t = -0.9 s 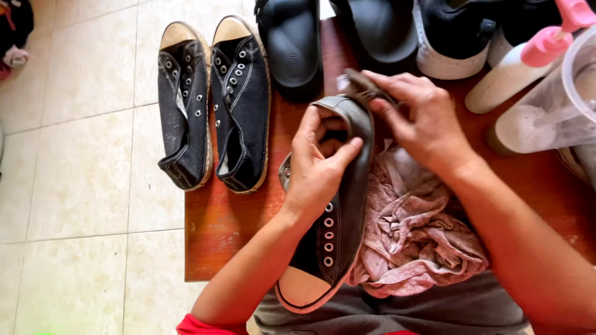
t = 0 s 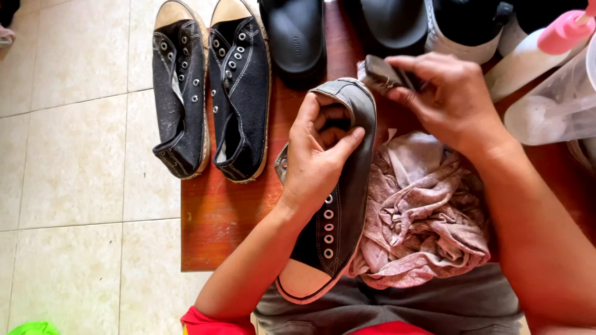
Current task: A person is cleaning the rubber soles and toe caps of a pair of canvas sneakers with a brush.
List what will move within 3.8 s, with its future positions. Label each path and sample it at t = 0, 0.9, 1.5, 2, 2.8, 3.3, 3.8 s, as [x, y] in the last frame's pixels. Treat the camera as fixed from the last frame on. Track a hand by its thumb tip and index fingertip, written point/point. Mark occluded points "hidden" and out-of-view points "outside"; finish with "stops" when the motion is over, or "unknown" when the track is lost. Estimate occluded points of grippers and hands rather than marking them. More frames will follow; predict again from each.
wooden scrub brush: [386, 75] [388, 62] [378, 85] [391, 72] [382, 102] [386, 94] [386, 92]
left hand: [363, 130]/[348, 104] [367, 135]/[346, 109] [361, 133]/[345, 106] [364, 135]/[347, 109] [364, 135]/[346, 113] [374, 143]/[357, 116] [377, 146]/[363, 117]
right hand: [384, 99]/[382, 61] [390, 85]/[394, 44] [382, 106]/[379, 62] [390, 95]/[391, 54] [375, 112]/[376, 64] [380, 101]/[387, 62] [383, 98]/[386, 65]

